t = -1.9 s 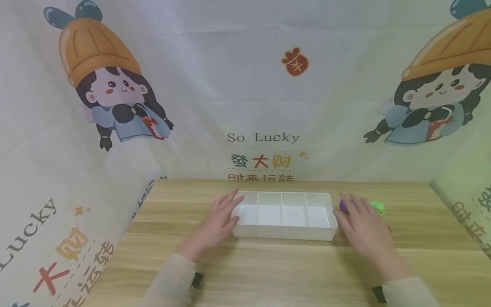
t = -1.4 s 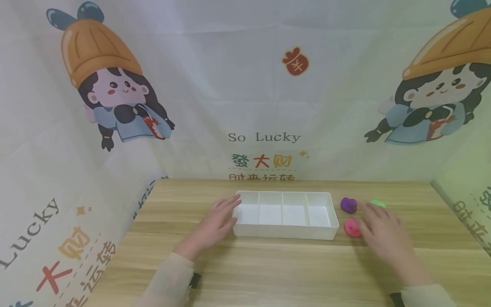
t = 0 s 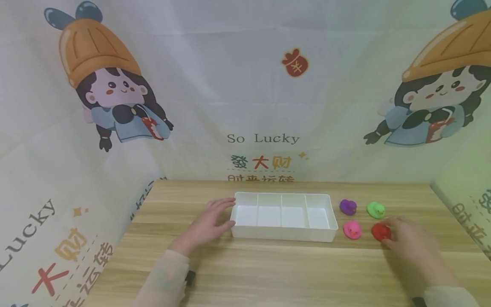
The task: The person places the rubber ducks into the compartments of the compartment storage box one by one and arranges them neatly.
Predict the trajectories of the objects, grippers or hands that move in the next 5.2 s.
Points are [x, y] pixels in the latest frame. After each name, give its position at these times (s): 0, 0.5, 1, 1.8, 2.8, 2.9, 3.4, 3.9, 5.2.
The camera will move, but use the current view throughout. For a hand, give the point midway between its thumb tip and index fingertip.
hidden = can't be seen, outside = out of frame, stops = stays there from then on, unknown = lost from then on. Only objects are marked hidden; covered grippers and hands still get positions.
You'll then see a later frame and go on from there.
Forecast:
red rubber duck: [381, 231] [381, 231] [381, 231] [376, 224] [348, 212] [346, 210] [325, 208] [307, 212] [273, 214]
right hand: [366, 226] [367, 227] [365, 224] [359, 218] [333, 206] [330, 205] [312, 203] [296, 207] [263, 209]

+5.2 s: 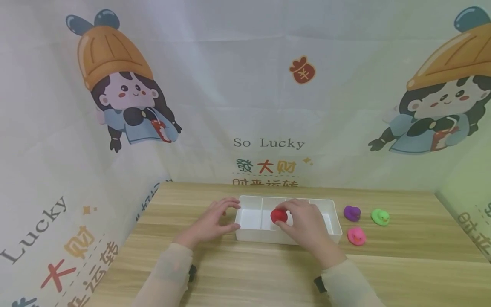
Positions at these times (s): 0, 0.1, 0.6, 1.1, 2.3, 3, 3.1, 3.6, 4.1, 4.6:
red rubber duck: [279, 216] [277, 215] [268, 214] [259, 212] [252, 213] [253, 217] stops
right hand: [268, 212] [267, 212] [257, 211] [250, 208] [243, 209] [243, 212] stops

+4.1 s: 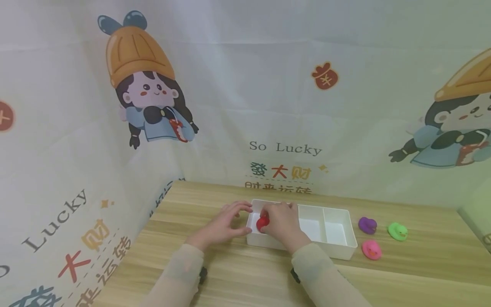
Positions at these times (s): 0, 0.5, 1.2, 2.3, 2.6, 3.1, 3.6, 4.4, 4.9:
right hand: [255, 218] [255, 218] [256, 216] [266, 222] [273, 223] [285, 220] [297, 217] [321, 216] [332, 216]

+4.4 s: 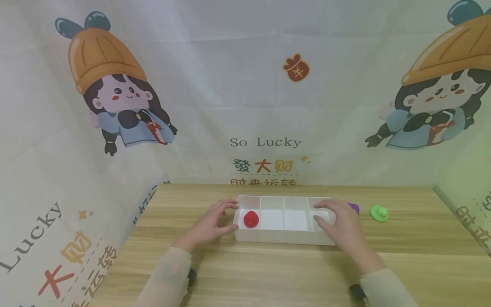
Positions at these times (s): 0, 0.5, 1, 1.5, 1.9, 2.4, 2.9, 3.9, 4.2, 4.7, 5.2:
pink rubber duck: [354, 234] [354, 234] [354, 234] [354, 234] [354, 234] [355, 232] [356, 233] [354, 225] [351, 222] [348, 219] [347, 215]
right hand: [305, 207] [315, 206] [328, 208] [336, 214] [337, 219] [337, 224] [340, 228] [338, 221] [335, 217] [335, 215] [335, 212]

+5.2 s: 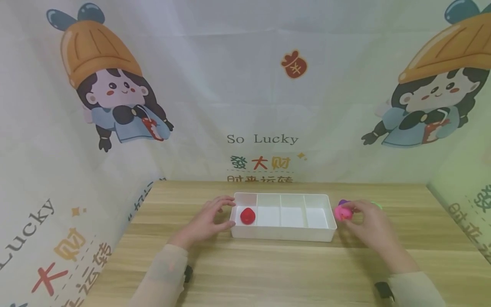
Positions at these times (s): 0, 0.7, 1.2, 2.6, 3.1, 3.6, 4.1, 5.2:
pink rubber duck: [343, 212] [335, 206] [316, 208] [288, 210] [281, 209] [273, 210] [269, 211] [269, 215]
right hand: [331, 209] [323, 203] [305, 205] [279, 207] [273, 206] [264, 207] [259, 207] [259, 210]

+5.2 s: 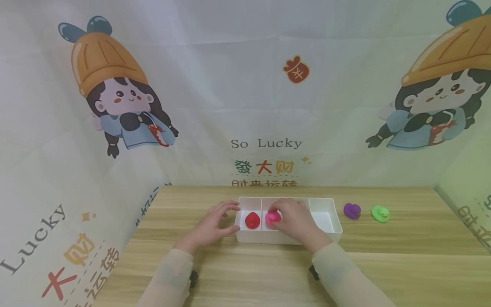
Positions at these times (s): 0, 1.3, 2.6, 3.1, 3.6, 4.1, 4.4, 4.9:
right hand: [263, 214] [260, 213] [271, 212] [281, 211] [292, 208] [302, 206] [308, 205] [317, 205]

